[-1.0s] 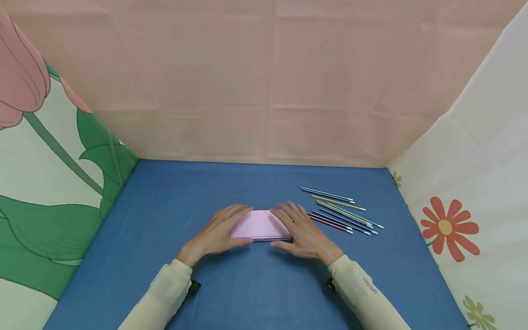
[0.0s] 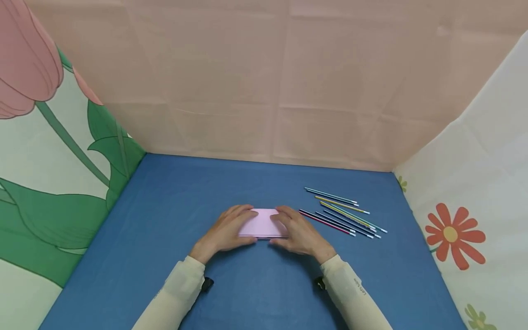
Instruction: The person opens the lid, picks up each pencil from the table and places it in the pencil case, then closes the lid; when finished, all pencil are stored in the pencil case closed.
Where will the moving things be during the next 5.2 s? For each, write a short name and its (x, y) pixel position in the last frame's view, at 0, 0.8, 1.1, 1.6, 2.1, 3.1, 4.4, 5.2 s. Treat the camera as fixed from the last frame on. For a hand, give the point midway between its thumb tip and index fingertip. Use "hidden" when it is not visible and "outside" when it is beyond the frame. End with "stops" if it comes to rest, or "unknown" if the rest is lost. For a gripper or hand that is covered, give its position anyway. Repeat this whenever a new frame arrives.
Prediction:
left hand: (254, 227) (254, 226) (255, 227) (254, 225) (254, 226) (245, 225) (235, 223) (236, 221)
right hand: (268, 230) (268, 228) (269, 228) (269, 227) (269, 228) (269, 228) (278, 224) (288, 214)

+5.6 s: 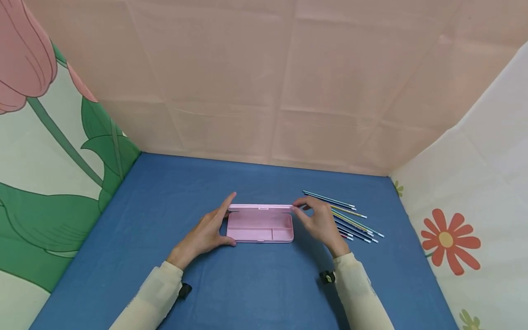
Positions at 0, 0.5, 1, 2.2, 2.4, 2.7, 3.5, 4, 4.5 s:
right hand: (289, 208) (290, 202) (286, 206) (277, 226) unknown

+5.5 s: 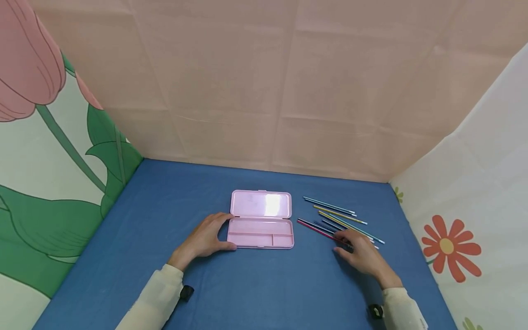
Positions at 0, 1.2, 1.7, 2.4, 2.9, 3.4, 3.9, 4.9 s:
red pencil: (324, 233) (328, 233) (316, 230) (293, 228) (274, 225) (261, 228) (258, 231) (258, 234)
right hand: (330, 242) (337, 241) (326, 237) (300, 231) (282, 227) (269, 229) stops

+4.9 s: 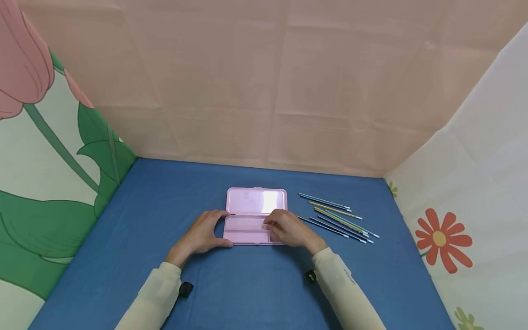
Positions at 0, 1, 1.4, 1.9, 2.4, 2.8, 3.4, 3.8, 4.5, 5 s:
dark navy pencil: (321, 225) (321, 225) (321, 225) (321, 225) (321, 225) (321, 226) (320, 231) (323, 229) (317, 223) (301, 222)
right hand: (262, 226) (290, 228) (304, 230) (320, 230) (328, 232) (326, 234) (327, 236) (329, 234) (324, 229) (307, 227)

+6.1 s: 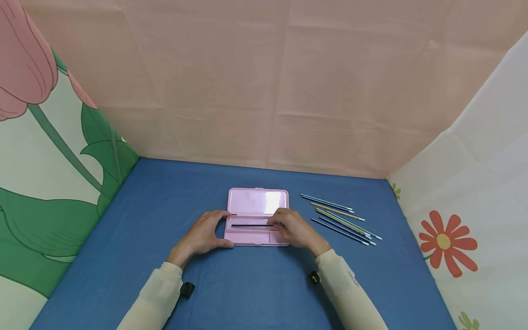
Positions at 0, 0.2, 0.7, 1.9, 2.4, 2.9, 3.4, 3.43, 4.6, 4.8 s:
right hand: (267, 225) (264, 226) (261, 228) (273, 226) (285, 227) (303, 230) (331, 232) (332, 233) (349, 246) (349, 245)

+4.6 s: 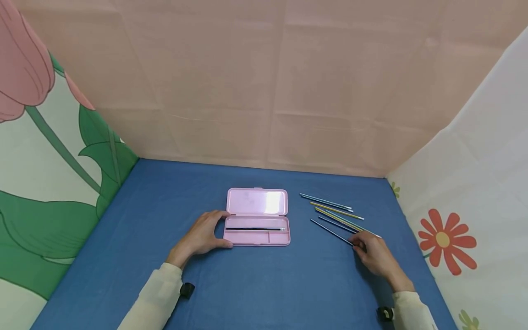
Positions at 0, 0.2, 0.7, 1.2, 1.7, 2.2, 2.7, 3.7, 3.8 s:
blue pencil: (337, 235) (336, 236) (330, 231) (308, 227) (284, 227) (268, 226) (258, 226) stops
right hand: (349, 245) (349, 244) (343, 238) (323, 230) (300, 229) (282, 225) (273, 224) (267, 224) (267, 223)

